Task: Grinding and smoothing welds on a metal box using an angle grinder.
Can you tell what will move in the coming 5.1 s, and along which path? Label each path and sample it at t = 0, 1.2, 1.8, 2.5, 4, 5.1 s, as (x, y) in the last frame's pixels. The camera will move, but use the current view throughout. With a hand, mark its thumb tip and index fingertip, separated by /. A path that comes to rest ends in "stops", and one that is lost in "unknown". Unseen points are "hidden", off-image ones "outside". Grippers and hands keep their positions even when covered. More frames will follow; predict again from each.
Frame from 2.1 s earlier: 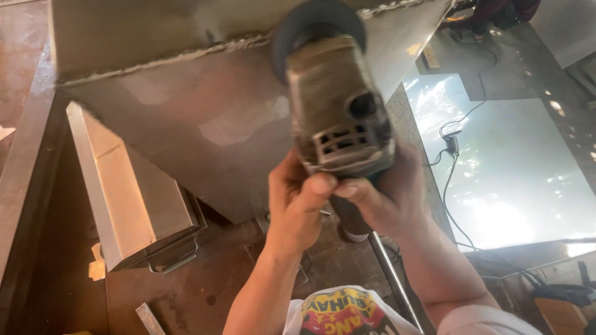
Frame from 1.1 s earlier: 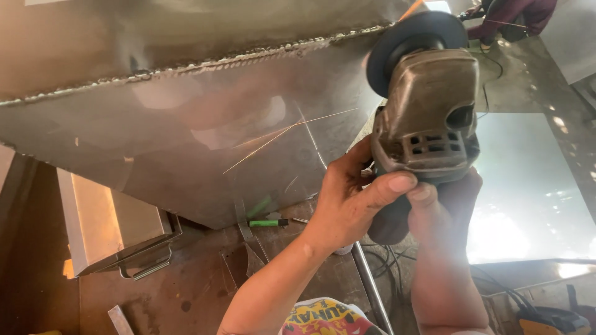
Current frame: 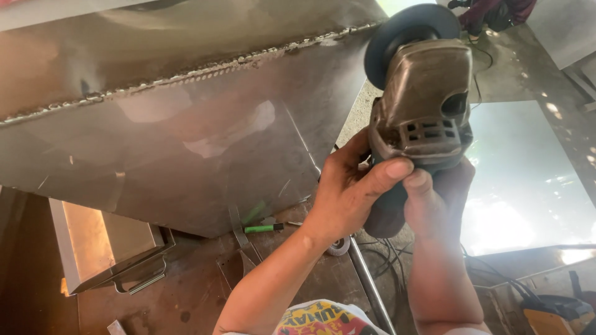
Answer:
teal and gray angle grinder: (421, 116) (365, 126) (427, 129) (411, 124) (417, 124) (416, 125)
left hand: (409, 162)/(400, 130) (348, 194)/(350, 152) (420, 176)/(399, 143) (420, 179)/(389, 141) (430, 182)/(397, 137) (429, 179)/(396, 137)
right hand: (421, 177)/(412, 134) (362, 199)/(360, 155) (439, 190)/(406, 145) (433, 184)/(392, 148) (444, 186)/(398, 140) (441, 182)/(398, 141)

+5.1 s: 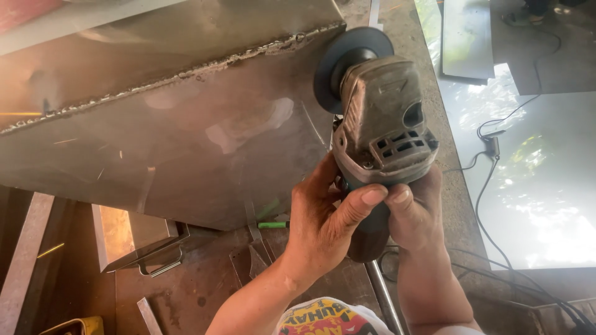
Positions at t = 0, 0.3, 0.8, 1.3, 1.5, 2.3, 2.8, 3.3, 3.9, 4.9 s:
teal and gray angle grinder: (384, 133) (389, 133) (394, 120) (365, 121) (352, 124) (330, 130) (378, 115) (300, 130) (208, 148) (158, 178)
left hand: (376, 191)/(368, 144) (385, 186)/(375, 148) (377, 172)/(373, 135) (334, 178)/(347, 131) (322, 187)/(340, 134) (302, 194)/(322, 138) (347, 171)/(362, 126) (264, 197)/(297, 138) (177, 218)/(222, 160) (129, 246)/(175, 182)
right hand: (403, 193)/(377, 147) (409, 190)/(378, 153) (401, 184)/(386, 139) (358, 191)/(368, 137) (349, 197)/(368, 138) (324, 201)/(343, 144) (373, 185)/(387, 127) (294, 204)/(323, 142) (202, 224)/(249, 159) (160, 245)/(198, 187)

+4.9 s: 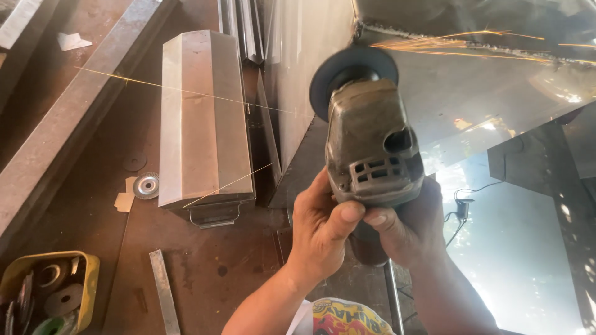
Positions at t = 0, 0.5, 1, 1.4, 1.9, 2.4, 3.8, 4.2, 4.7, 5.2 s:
teal and gray angle grinder: (371, 151) (410, 188) (436, 207) (369, 184) (361, 164) (363, 161) (354, 167) (359, 161) (354, 171) (364, 165)
left hand: (354, 208)/(361, 159) (408, 229)/(397, 192) (442, 262)/(417, 211) (356, 234)/(359, 187) (339, 211)/(347, 169) (341, 212)/(349, 169) (334, 220)/(343, 175) (333, 219)/(344, 176) (331, 224)/(346, 178) (334, 223)/(349, 177)
right hand: (373, 217)/(367, 171) (428, 239)/(394, 191) (459, 261)/(426, 191) (374, 248)/(383, 168) (360, 225)/(360, 176) (358, 225)/(367, 166) (353, 231)/(354, 180) (352, 230)/(364, 172) (350, 235)/(363, 180) (352, 233)/(371, 172)

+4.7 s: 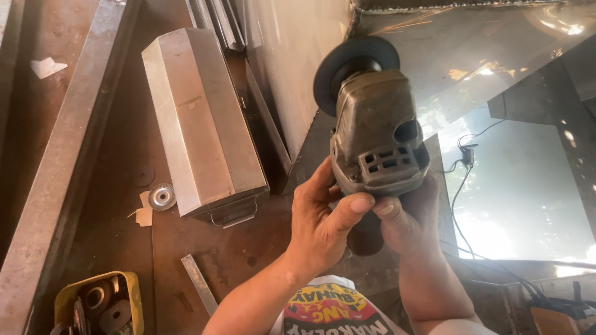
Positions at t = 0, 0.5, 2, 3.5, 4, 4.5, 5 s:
teal and gray angle grinder: (376, 141) (387, 133) (369, 144) (373, 151) (373, 153) (371, 145) (375, 134)
left hand: (367, 200)/(366, 149) (371, 198)/(369, 148) (361, 196)/(358, 152) (364, 207)/(364, 158) (365, 203)/(364, 163) (364, 200)/(364, 154) (367, 194)/(365, 148)
right hand: (386, 207)/(381, 148) (390, 206)/(389, 138) (380, 203)/(364, 162) (381, 214)/(365, 176) (381, 208)/(362, 177) (385, 206)/(372, 153) (390, 200)/(379, 141)

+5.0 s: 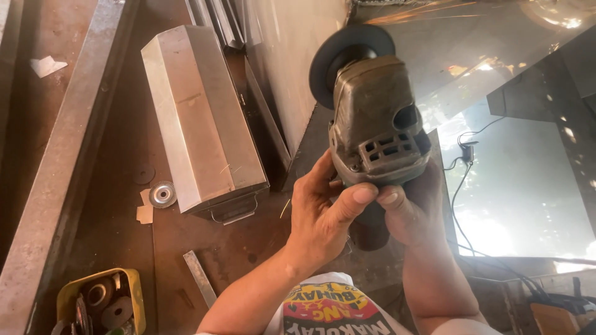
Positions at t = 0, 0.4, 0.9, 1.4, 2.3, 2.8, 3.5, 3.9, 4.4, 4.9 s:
teal and gray angle grinder: (376, 130) (376, 136) (383, 124) (374, 142) (374, 139) (381, 131) (382, 144) (385, 145) (358, 148) (342, 138)
left hand: (368, 191)/(365, 145) (368, 192)/(367, 146) (370, 192)/(367, 143) (372, 198)/(367, 152) (367, 202)/(366, 155) (367, 197)/(366, 146) (377, 199)/(374, 153) (377, 196)/(374, 150) (325, 186)/(361, 166) (305, 160)/(346, 167)
right hand: (391, 198)/(379, 138) (389, 200)/(375, 145) (393, 200)/(386, 132) (393, 204)/(375, 149) (388, 208)/(374, 151) (389, 205)/(374, 145) (396, 206)/(381, 150) (397, 201)/(387, 144) (334, 189)/(364, 154) (302, 172)/(343, 153)

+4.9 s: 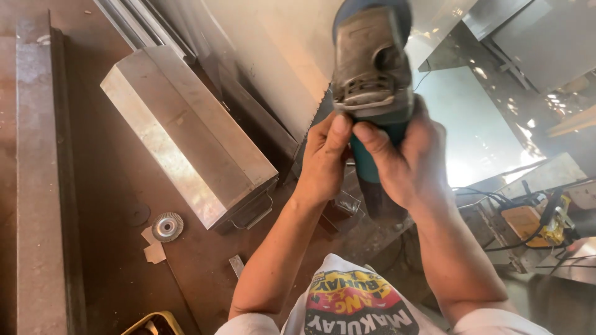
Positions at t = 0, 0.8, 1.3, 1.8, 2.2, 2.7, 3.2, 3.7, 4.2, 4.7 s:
teal and gray angle grinder: (372, 88) (374, 111) (355, 111) (346, 90) (347, 92) (343, 91) (345, 91) (344, 97) (344, 89) (346, 95)
left hand: (343, 122)/(369, 121) (340, 131)/(367, 112) (320, 127)/(355, 112) (302, 101)/(348, 101) (305, 100)/(352, 105) (302, 101)/(350, 101) (303, 104)/(350, 103) (306, 105)/(354, 110) (303, 103)/(351, 111) (306, 107)/(352, 113)
right hand: (360, 126)/(377, 102) (380, 140)/(380, 117) (345, 140)/(371, 122) (317, 116)/(358, 110) (317, 114)/(358, 109) (318, 116)/(358, 111) (317, 118)/(357, 108) (320, 119)/(359, 111) (317, 117)/(355, 106) (316, 117)/(353, 105)

